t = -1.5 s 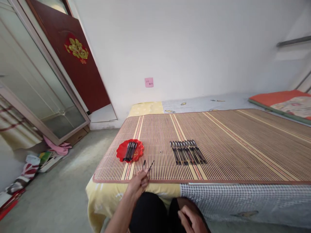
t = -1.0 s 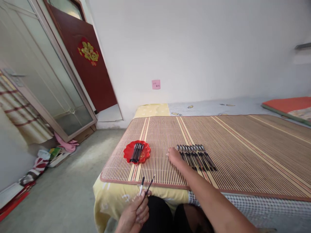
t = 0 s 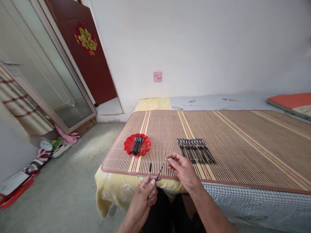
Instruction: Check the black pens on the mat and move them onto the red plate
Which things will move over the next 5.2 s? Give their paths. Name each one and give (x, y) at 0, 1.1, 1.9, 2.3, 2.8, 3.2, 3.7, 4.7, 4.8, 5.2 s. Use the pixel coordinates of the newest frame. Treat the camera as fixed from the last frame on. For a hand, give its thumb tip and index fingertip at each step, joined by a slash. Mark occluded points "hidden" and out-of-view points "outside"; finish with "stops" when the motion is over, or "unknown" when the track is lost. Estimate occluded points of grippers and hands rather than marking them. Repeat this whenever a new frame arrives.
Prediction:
black pen: (150, 173) (152, 176) (161, 182) (164, 185) (165, 186) (165, 188) (170, 184) (170, 185) (171, 185) (173, 187)
black pen refill: (159, 174) (163, 178) (181, 166) (187, 163) (187, 165) (186, 169) hidden hidden hidden hidden
left hand: (156, 179)/(156, 182) (159, 183)/(161, 184) (158, 183)/(169, 190) (161, 186)/(172, 195) (163, 187)/(172, 197) (166, 191)/(170, 195) (168, 183)/(176, 195) (169, 183)/(176, 194) (169, 183)/(177, 194) (169, 186)/(179, 200)
right hand: (167, 159)/(166, 157) (167, 168)/(166, 167) (190, 157)/(187, 155) (198, 155)/(195, 153) (199, 156)/(196, 153) (196, 158)/(192, 155) (175, 171)/(169, 171) (175, 167)/(173, 171) (175, 168)/(173, 171) (176, 171)/(174, 175)

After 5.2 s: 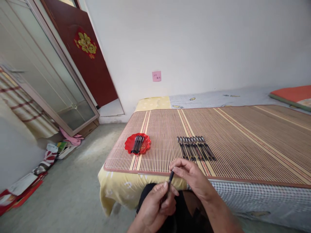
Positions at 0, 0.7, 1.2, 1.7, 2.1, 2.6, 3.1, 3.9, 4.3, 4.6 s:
black pen: (170, 183) (169, 181) (169, 182) (169, 181) (168, 181) (170, 179) (157, 179) (156, 177) (162, 182) (165, 183)
black pen cap: hidden hidden hidden (178, 139) (178, 139) (178, 139) (179, 139) (165, 157) (173, 162) (172, 169)
left hand: (167, 182)/(176, 195) (169, 183)/(174, 190) (169, 183)/(174, 189) (169, 182)/(173, 188) (167, 180)/(174, 187) (168, 180)/(170, 184) (156, 179)/(158, 183) (155, 177)/(159, 184) (161, 183)/(164, 190) (164, 184)/(167, 193)
right hand: (172, 167)/(171, 171) (173, 167)/(170, 169) (172, 166)/(171, 169) (173, 165)/(170, 168) (171, 165)/(167, 168) (172, 163)/(168, 168) (180, 142)/(177, 140) (164, 160)/(162, 159) (172, 162)/(172, 162) (170, 168)/(170, 167)

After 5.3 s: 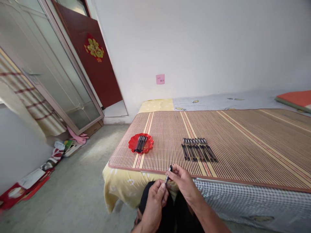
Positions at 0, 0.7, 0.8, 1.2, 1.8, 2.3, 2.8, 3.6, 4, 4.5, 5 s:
black pen: (167, 181) (139, 142) (140, 142) (140, 141) hidden hidden hidden hidden hidden hidden hidden
black pen: (184, 151) (184, 151) (184, 151) (184, 151) (184, 151) (184, 151) (183, 146) (167, 150) (159, 149) (159, 161) (165, 172)
black pen refill: hidden hidden hidden hidden hidden hidden hidden hidden (161, 149) (167, 160) (171, 181)
left hand: (166, 181)/(169, 189) (141, 141)/(140, 143) (142, 141)/(140, 143) (141, 144)/(140, 143) (150, 146)/(150, 148) (184, 151)/(182, 145) (183, 149)/(181, 143) (169, 150)/(165, 148) (160, 150)/(159, 151) (168, 161)/(163, 162) (176, 176)/(170, 176)
right hand: (166, 171)/(168, 174) (168, 197)/(166, 199) (168, 196)/(167, 199) (168, 196)/(167, 200) (168, 197)/(167, 200) (182, 196)/(179, 199) (183, 194)/(180, 198) (183, 194)/(179, 198) (183, 194)/(179, 198) (183, 169)/(178, 169) (177, 165)/(173, 166)

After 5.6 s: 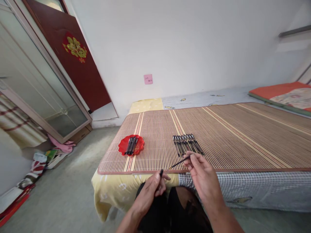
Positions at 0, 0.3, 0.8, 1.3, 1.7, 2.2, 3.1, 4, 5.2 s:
black pen: (159, 179) (162, 180) (163, 180) (168, 179) (169, 181) (170, 181) (169, 180) (168, 178) (158, 175)
left hand: (159, 172)/(169, 180) (163, 175)/(173, 182) (164, 177)/(173, 182) (169, 177)/(173, 185) (170, 178)/(174, 186) (171, 177)/(175, 185) (170, 175)/(174, 183) (171, 178)/(174, 182) (161, 175)/(160, 179)
right hand: (191, 154)/(188, 153) (193, 154)/(189, 153) (193, 155)/(189, 153) (172, 167)/(165, 167) (173, 166)/(168, 166) (175, 165)/(169, 165) (173, 164)/(167, 165) (172, 164)/(168, 166) (166, 143)/(167, 141)

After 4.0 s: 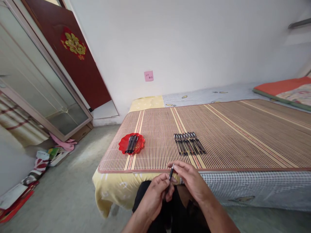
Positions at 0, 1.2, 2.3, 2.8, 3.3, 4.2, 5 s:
black pen: (170, 179) (160, 176) (160, 177) (160, 177) (160, 177) (161, 178) (160, 175)
black pen cap: (176, 137) (176, 137) (176, 137) (172, 137) (160, 146) (166, 155) (159, 166)
left hand: (172, 178)/(175, 182) (161, 174)/(160, 178) (159, 174)/(165, 176) (160, 175)/(164, 175) (160, 176)/(164, 176) (161, 178)/(165, 176) (160, 179)/(164, 177)
right hand: (173, 164)/(169, 165) (167, 142)/(168, 139) (164, 143)/(166, 142) (162, 144)/(165, 141) (164, 150)/(160, 150) (167, 154)/(166, 153) (159, 166)/(160, 164)

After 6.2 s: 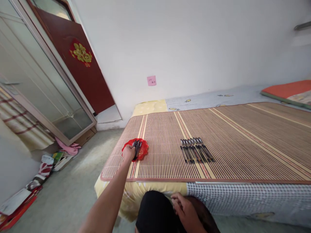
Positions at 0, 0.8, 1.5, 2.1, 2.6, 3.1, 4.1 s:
black pen: (183, 154) (183, 154) (182, 151) (169, 156) (153, 181) hidden (148, 180)
black pen refill: hidden hidden hidden (186, 153) (186, 153) (186, 152) (167, 155)
left hand: (135, 144)/(133, 146) (135, 151)/(135, 151) (183, 154)/(178, 150) (172, 158)/(169, 163) (153, 187)/(151, 189) unknown
right hand: (172, 199)/(171, 202) (172, 199)/(170, 202) (172, 199)/(169, 200) (174, 201)/(170, 204) (191, 161)/(187, 159) (189, 161)/(188, 161) (174, 161)/(171, 159)

